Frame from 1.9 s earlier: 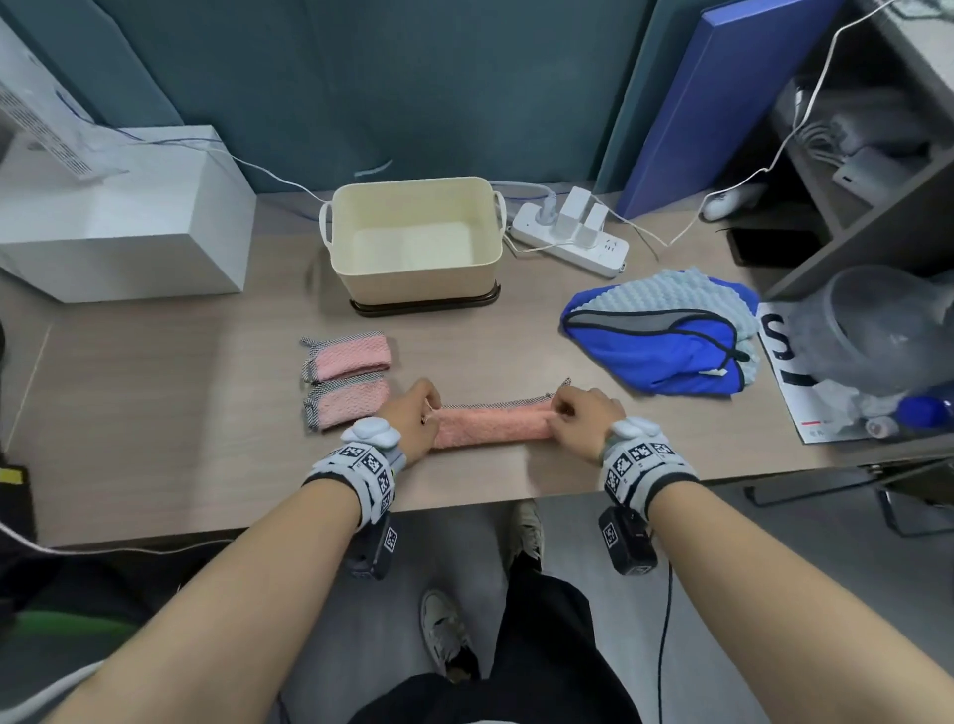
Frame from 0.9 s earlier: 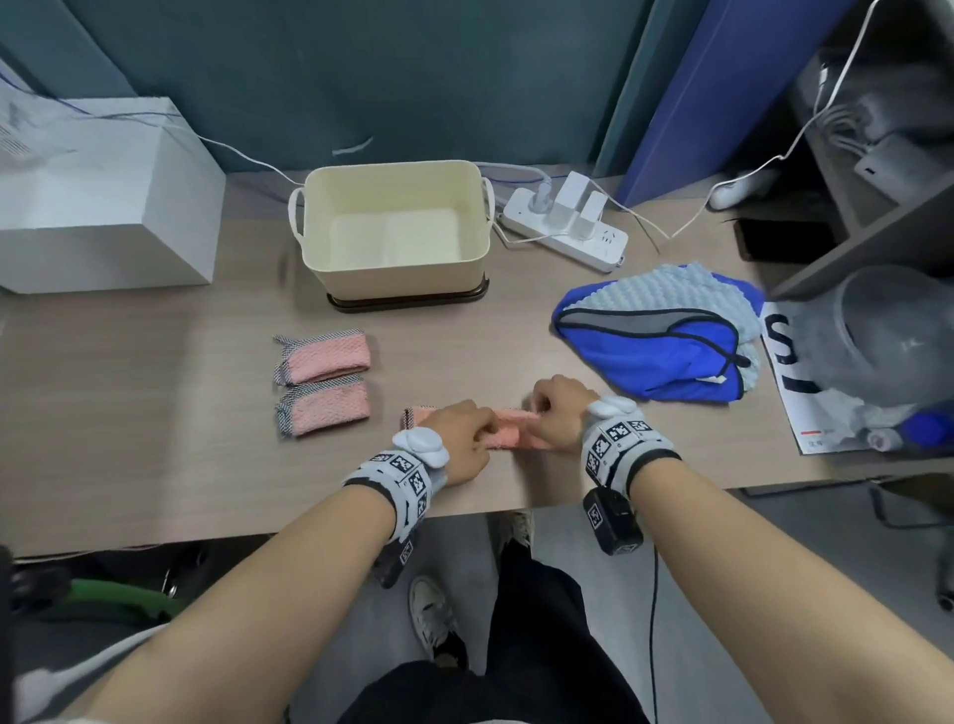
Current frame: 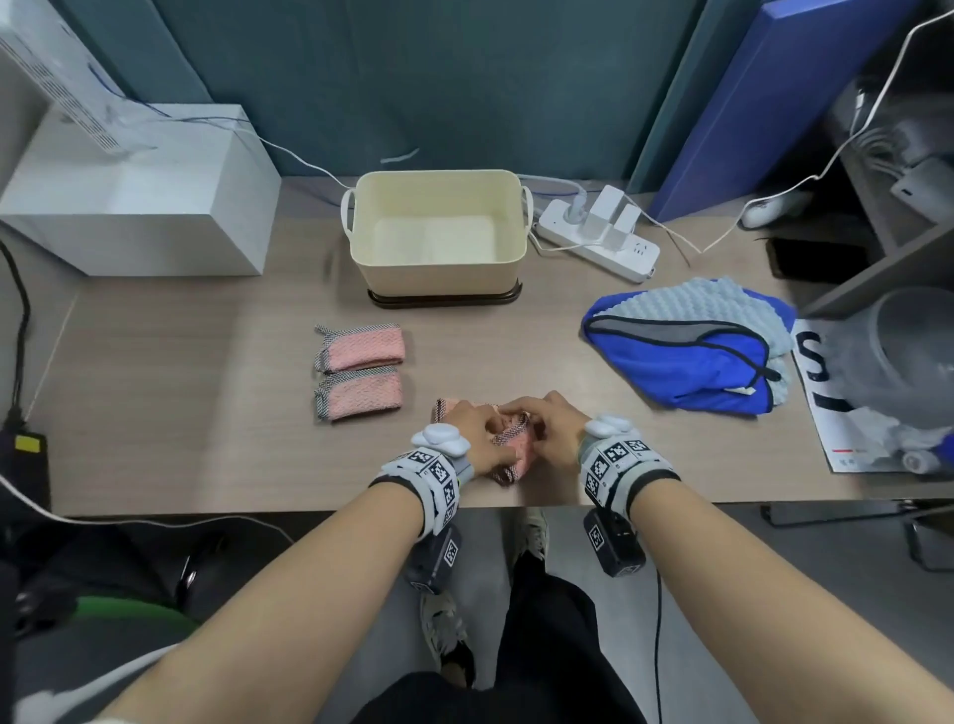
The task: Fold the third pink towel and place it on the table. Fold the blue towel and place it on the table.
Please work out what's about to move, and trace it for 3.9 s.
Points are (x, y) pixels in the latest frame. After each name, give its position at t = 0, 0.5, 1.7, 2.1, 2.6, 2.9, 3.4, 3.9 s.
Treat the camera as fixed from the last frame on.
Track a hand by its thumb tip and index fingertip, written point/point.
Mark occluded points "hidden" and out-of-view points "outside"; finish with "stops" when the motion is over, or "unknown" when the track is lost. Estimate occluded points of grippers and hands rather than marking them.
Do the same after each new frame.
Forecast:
pink towel: (510, 443) (500, 429) (472, 433) (371, 447) (364, 442) stops
left hand: (516, 455)/(500, 432) (489, 425)/(484, 411) (458, 437)/(442, 422) (339, 452)/(316, 428) (332, 436)/(310, 419) (338, 413)/(324, 395) (544, 374)/(542, 364) (634, 363)/(634, 331)
right hand: (542, 444)/(506, 414) (512, 445)/(517, 431) (493, 428)/(494, 418) (384, 444)/(408, 419) (386, 436)/(409, 416) (410, 411)/(437, 398) (620, 378)/(623, 366) (688, 372)/(688, 352)

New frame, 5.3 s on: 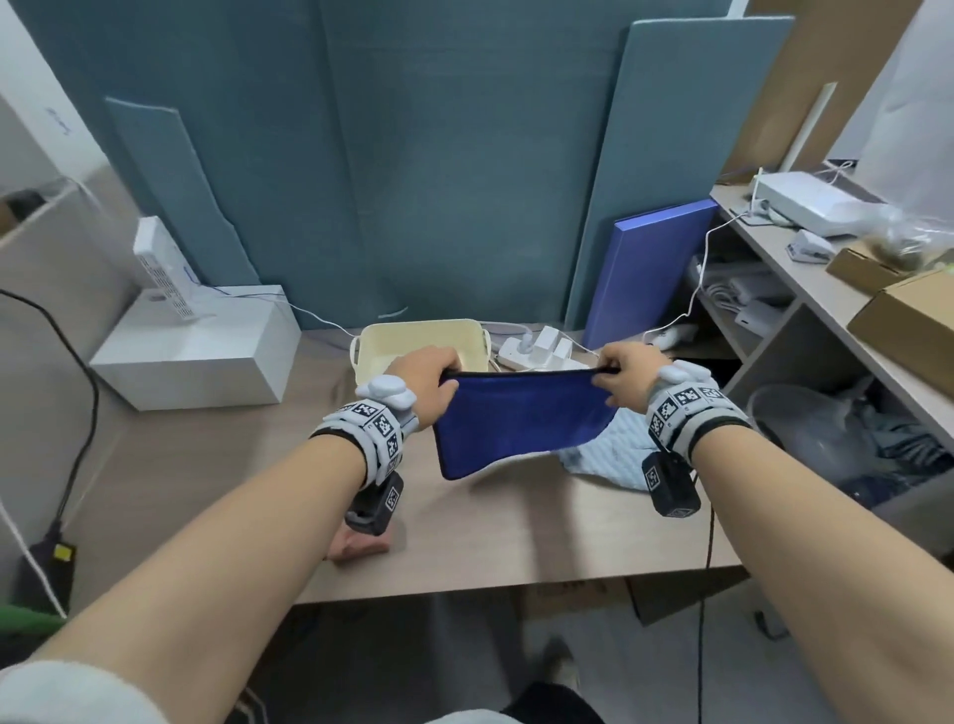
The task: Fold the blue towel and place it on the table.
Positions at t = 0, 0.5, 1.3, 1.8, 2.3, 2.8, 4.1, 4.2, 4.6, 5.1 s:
blue towel with black trim: (519, 417) (510, 406) (514, 504) (502, 483) (517, 485) (507, 489) (496, 506) (497, 509) (503, 504) (504, 435)
gray striped towel: (614, 452) (614, 452) (614, 452) (614, 452) (640, 419) (638, 429) stops
left hand: (451, 385)/(453, 381) (438, 358)/(440, 357) (453, 557)/(450, 548) (432, 459)/(431, 453) (485, 485)/(484, 462) (479, 490)/(471, 450) (452, 480)/(444, 473) (453, 482)/(446, 474) (450, 483)/(441, 475) (441, 437)/(429, 424)
right hand: (599, 380)/(602, 379) (596, 361)/(600, 358) (604, 528)/(607, 520) (564, 435)/(562, 424) (599, 438)/(593, 432) (533, 465)/(521, 432) (554, 470)/(522, 475) (553, 470)/(522, 472) (539, 469)/(540, 456) (567, 422)/(581, 416)

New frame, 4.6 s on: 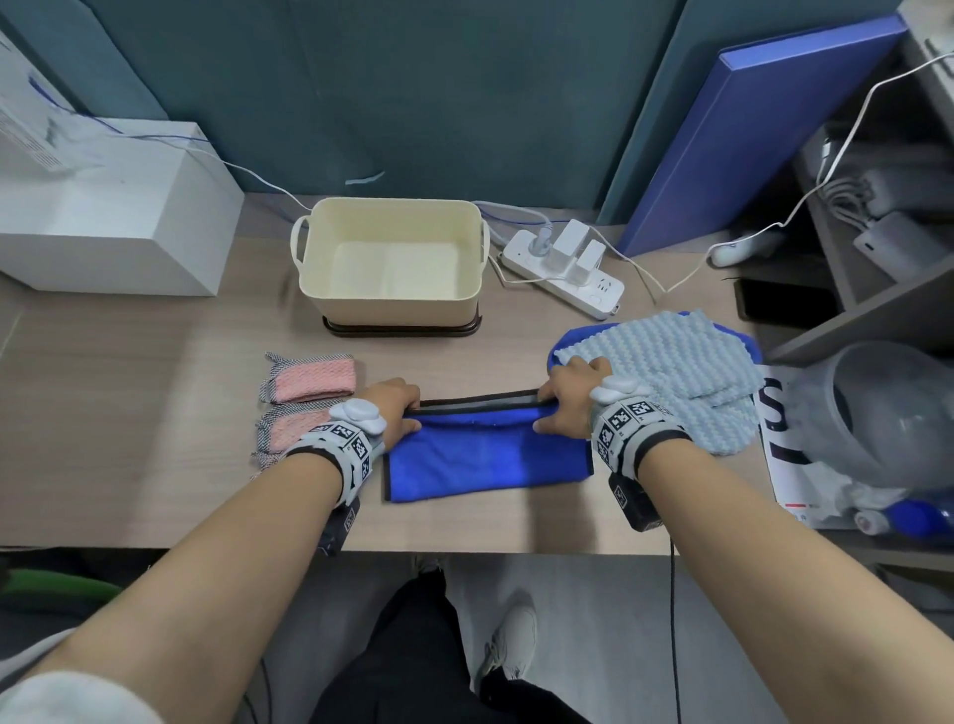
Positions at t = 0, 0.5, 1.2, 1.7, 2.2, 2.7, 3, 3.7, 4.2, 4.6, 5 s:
blue towel with black trim: (484, 448) (493, 382) (491, 471) (485, 460) (489, 463) (478, 462) (511, 463) (477, 464) (444, 460) (432, 461) (434, 467)
left hand: (420, 422)/(410, 411) (405, 378)/(384, 365) (408, 478)/(405, 467) (402, 449)/(396, 441) (461, 469)/(471, 466) (414, 478)/(413, 462) (475, 465)/(480, 457) (493, 445)/(475, 443) (404, 470)/(392, 467) (390, 469)/(363, 451) (388, 467)/(369, 459)
right hand: (532, 422)/(537, 399) (577, 376)/(599, 369) (572, 475)/(583, 467) (570, 426)/(578, 426) (507, 447)/(504, 436) (549, 456)/(538, 455) (563, 444)/(573, 416) (510, 398)/(499, 414) (481, 465)/(484, 452) (458, 456)/(456, 432) (464, 465)/(461, 455)

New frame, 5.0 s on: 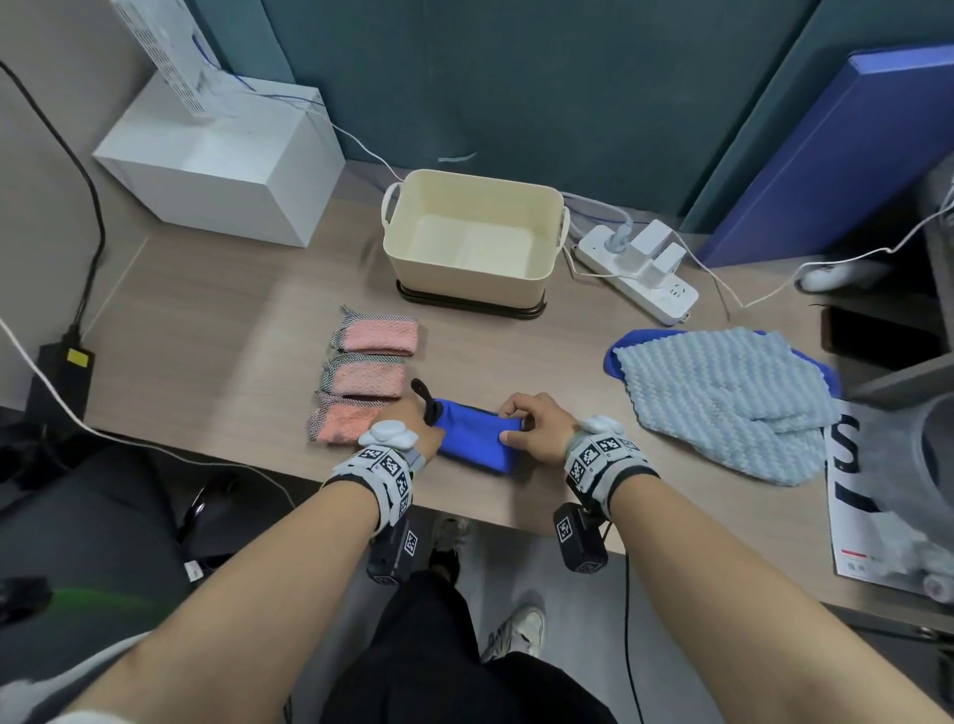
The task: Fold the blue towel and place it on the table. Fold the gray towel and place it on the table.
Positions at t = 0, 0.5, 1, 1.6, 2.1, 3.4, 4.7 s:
blue towel with black trim: (477, 436) (493, 420) (484, 378) (484, 339) stops
gray striped towel: (726, 400) (726, 400) (726, 400) (726, 400) (739, 383) (693, 396) (684, 386)
left hand: (434, 428)/(417, 418) (455, 423)/(460, 415) (452, 419)/(469, 370) (454, 360)/(465, 342) (587, 381)/(601, 370) (679, 356)/(646, 350) (589, 347)/(569, 362)
right hand: (506, 440)/(505, 430) (521, 409)/(528, 403) (507, 397)/(496, 384) (510, 359)/(500, 345) (641, 396)/(628, 385) (755, 388)/(735, 377) (833, 420)/(838, 422)

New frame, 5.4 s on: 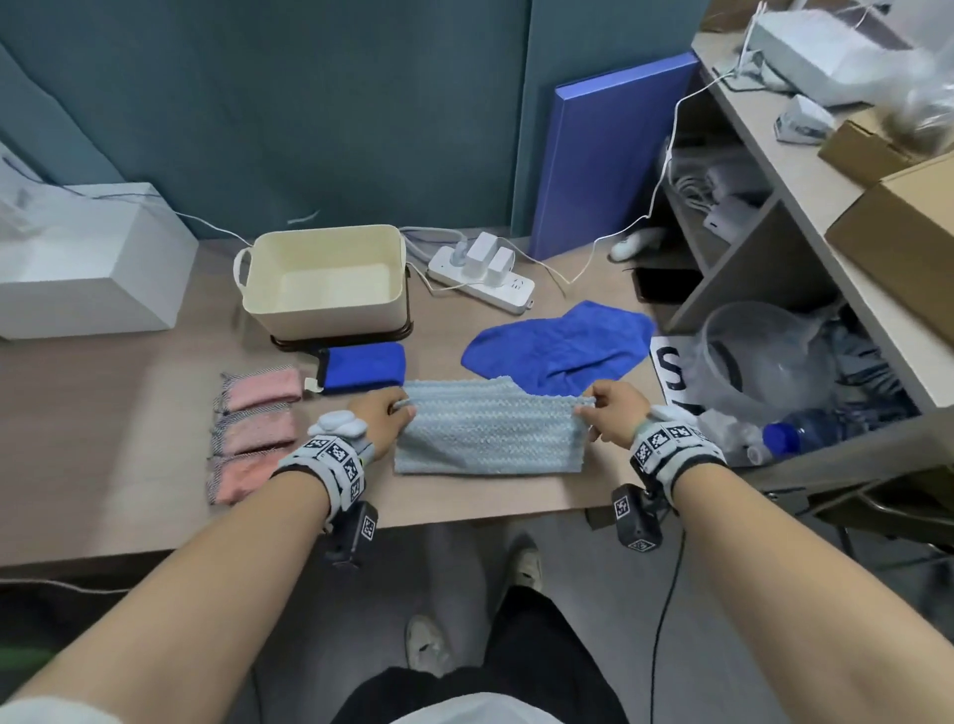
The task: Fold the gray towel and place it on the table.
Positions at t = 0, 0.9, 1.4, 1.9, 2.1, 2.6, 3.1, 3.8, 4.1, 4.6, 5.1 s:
gray striped towel: (489, 428) (477, 414) (459, 420) (441, 441) (439, 445) (452, 447) (453, 425) (449, 428) (437, 465) (432, 450) (439, 439)
left hand: (415, 409)/(403, 418) (445, 406)/(435, 393) (419, 408)/(422, 398) (394, 429)/(408, 420) (390, 434)/(397, 426) (373, 427)/(370, 422) (360, 408)/(377, 393) (380, 472)/(394, 466) (377, 501)/(382, 493) (370, 445)/(370, 447) (377, 432)/(371, 426)
right hand: (578, 414)/(584, 416) (491, 411)/(487, 389) (486, 411)/(469, 392) (494, 416)/(465, 407) (495, 420)/(444, 417) (515, 428)/(528, 422) (539, 405)/(547, 383) (508, 461)/(485, 447) (492, 478)/(479, 470) (494, 450)/(493, 442) (496, 432)/(508, 420)

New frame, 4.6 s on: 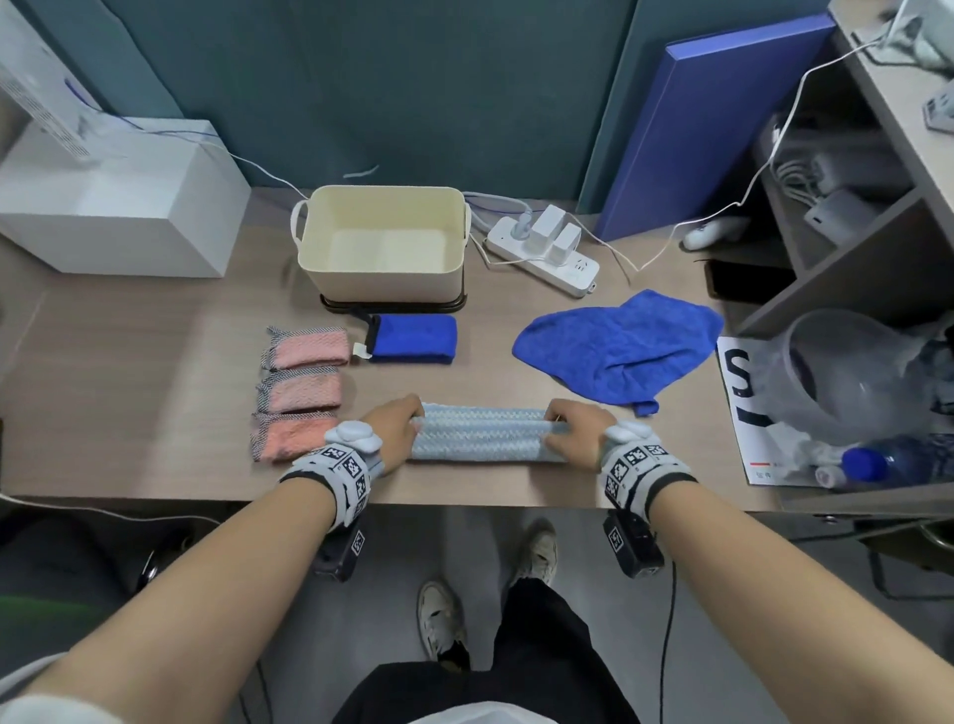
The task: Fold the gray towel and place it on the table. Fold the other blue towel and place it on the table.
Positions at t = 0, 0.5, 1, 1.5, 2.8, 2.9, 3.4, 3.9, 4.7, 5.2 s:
gray striped towel: (486, 434) (490, 428) (499, 429) (516, 431) (444, 421) (442, 412) (429, 399) (406, 380) stops
left hand: (417, 420)/(417, 422) (424, 406)/(418, 400) (480, 442)/(480, 438) (457, 436)/(463, 432) (402, 430)/(394, 432) (393, 420)/(389, 424) (407, 414)/(410, 402) (391, 429)/(406, 391) (539, 372)/(544, 358) (537, 371)/(542, 367)
right hand: (546, 440)/(545, 431) (548, 421)/(560, 410) (518, 450)/(514, 447) (560, 438)/(596, 421) (480, 439)/(461, 427) (480, 429)/(461, 416) (452, 411)/(452, 397) (436, 395)/(431, 379) (589, 399)/(602, 373) (614, 393)/(599, 382)

